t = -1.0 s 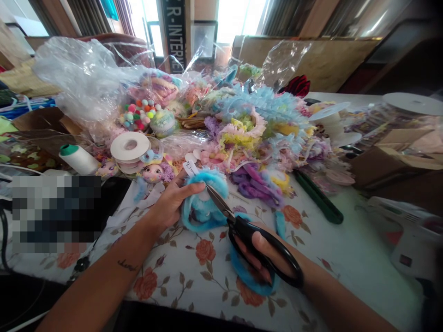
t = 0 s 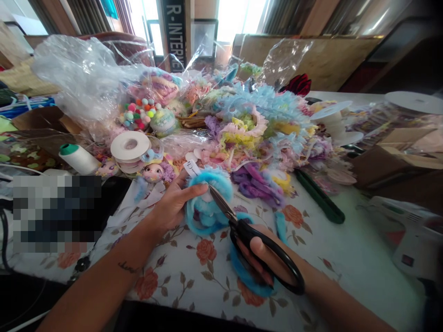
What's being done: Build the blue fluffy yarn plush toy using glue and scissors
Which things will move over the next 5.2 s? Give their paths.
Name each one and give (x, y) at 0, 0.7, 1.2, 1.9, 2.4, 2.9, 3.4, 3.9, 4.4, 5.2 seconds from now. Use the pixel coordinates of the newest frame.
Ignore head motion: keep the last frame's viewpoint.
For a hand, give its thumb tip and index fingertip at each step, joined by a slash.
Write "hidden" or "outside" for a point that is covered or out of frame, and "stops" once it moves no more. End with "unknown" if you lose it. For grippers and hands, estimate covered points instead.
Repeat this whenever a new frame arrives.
blue fluffy plush toy: (209, 193) (209, 195) (209, 195) (209, 196) (206, 199) (206, 199) (206, 200) (206, 201) (198, 181) (205, 183)
black-handled scissors: (252, 239) (252, 240) (250, 242) (253, 240) (249, 242) (249, 243) (251, 241) (250, 242) (304, 205) (325, 227)
left hand: (209, 184)/(205, 167) (208, 187)/(207, 169) (209, 188)/(207, 167) (210, 189)/(208, 167) (206, 191)/(201, 171) (206, 193)/(201, 171) (206, 194)/(203, 171) (207, 197)/(202, 172) (201, 182)/(196, 161) (210, 190)/(202, 165)
right hand: (248, 240)/(253, 262) (248, 241)/(257, 265) (245, 242)/(251, 259) (248, 236)/(259, 264) (238, 250)/(252, 258) (243, 243)/(252, 259) (251, 238)/(268, 267) (248, 243)/(256, 262) (278, 194)/(296, 212) (253, 211)/(256, 211)

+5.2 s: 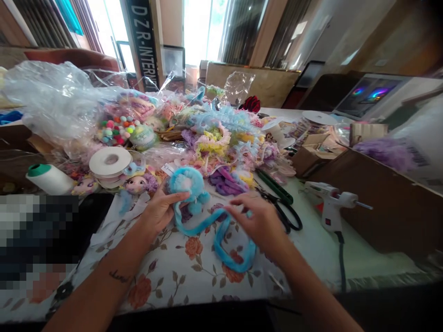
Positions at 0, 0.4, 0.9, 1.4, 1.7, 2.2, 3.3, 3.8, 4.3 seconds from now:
blue fluffy plush toy: (188, 187) (188, 185) (178, 178) (186, 190) (191, 196) (192, 197) (194, 199) (195, 201) (190, 196)
long blue fluffy yarn strand: (220, 247) (230, 261) (217, 245) (224, 256) stops
left hand: (192, 192)/(184, 172) (196, 193)/(183, 172) (176, 176)/(171, 168) (183, 184)/(180, 178) (192, 190)/(187, 183) (192, 190)/(187, 183) (197, 196)/(192, 184) (196, 195)/(191, 186) (191, 189)/(183, 177)
right hand: (228, 205)/(231, 205) (177, 220)/(187, 222) (211, 217)/(221, 221) (205, 190)/(205, 184) (199, 204)/(194, 194) (200, 202)/(196, 191) (192, 208)/(191, 184) (197, 200)/(201, 174) (350, 215)/(366, 217)

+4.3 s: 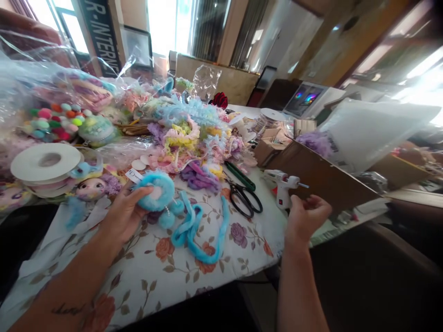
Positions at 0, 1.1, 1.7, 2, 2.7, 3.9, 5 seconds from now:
white hot glue gun: (284, 185) (203, 209) (202, 209) (201, 210) (200, 210) stops
right hand: (293, 193)/(303, 193) (188, 217)/(182, 231) (186, 217)/(183, 235) stops

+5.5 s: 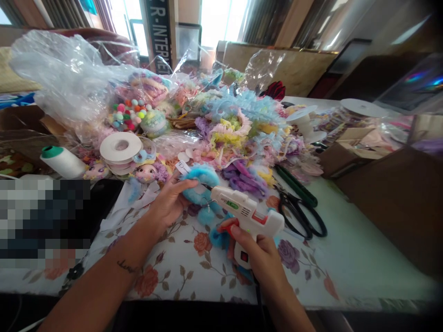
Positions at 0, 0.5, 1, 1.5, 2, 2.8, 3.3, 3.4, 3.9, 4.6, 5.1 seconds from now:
blue fluffy plush toy: (200, 186) (197, 186) (200, 188) (207, 197) (213, 202) stops
white hot glue gun: (247, 218) (387, 206) (360, 205) stops
left hand: (200, 180)/(194, 176) (194, 180)/(192, 170) (199, 182)/(195, 168) (209, 188)/(204, 174) (217, 193)/(209, 179) (213, 192)/(212, 182) (213, 193)/(211, 183) (213, 193)/(211, 184) (211, 196)/(206, 185) (209, 186)/(210, 186) (214, 196)/(207, 181)
right hand: (229, 219)/(222, 225) (358, 209)/(353, 216) (344, 213)/(354, 232) (212, 186)/(211, 173) (218, 190)/(218, 180) (217, 193)/(219, 183) stops

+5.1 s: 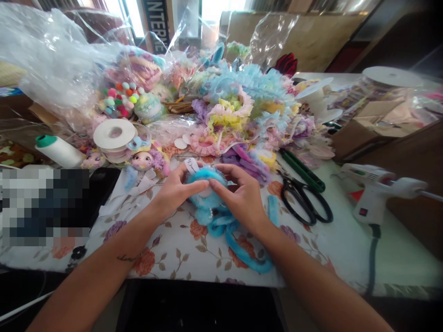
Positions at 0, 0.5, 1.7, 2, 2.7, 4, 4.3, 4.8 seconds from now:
left hand: (210, 181)/(204, 166) (208, 182)/(203, 167) (207, 184)/(205, 171) (206, 182)/(202, 169) (203, 179)/(201, 160) (203, 178)/(202, 161) (203, 177)/(203, 160) (189, 163)/(183, 152)
right hand: (210, 178)/(213, 169) (209, 179)/(212, 170) (205, 182)/(211, 169) (206, 180)/(213, 164) (204, 185)/(211, 167) (204, 186)/(210, 167) (202, 187)/(208, 167) (209, 179)/(216, 164)

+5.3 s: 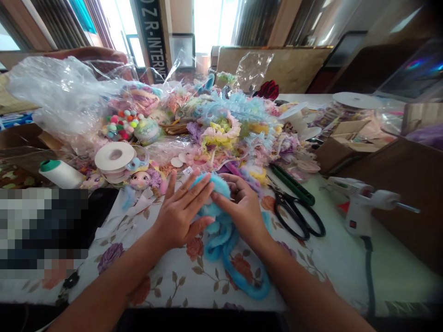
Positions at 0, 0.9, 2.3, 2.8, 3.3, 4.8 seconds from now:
left hand: (210, 216)/(216, 183) (212, 216)/(214, 182) (211, 226)/(216, 200) (211, 238)/(222, 222) (208, 227)/(215, 209) (225, 252)/(229, 195)

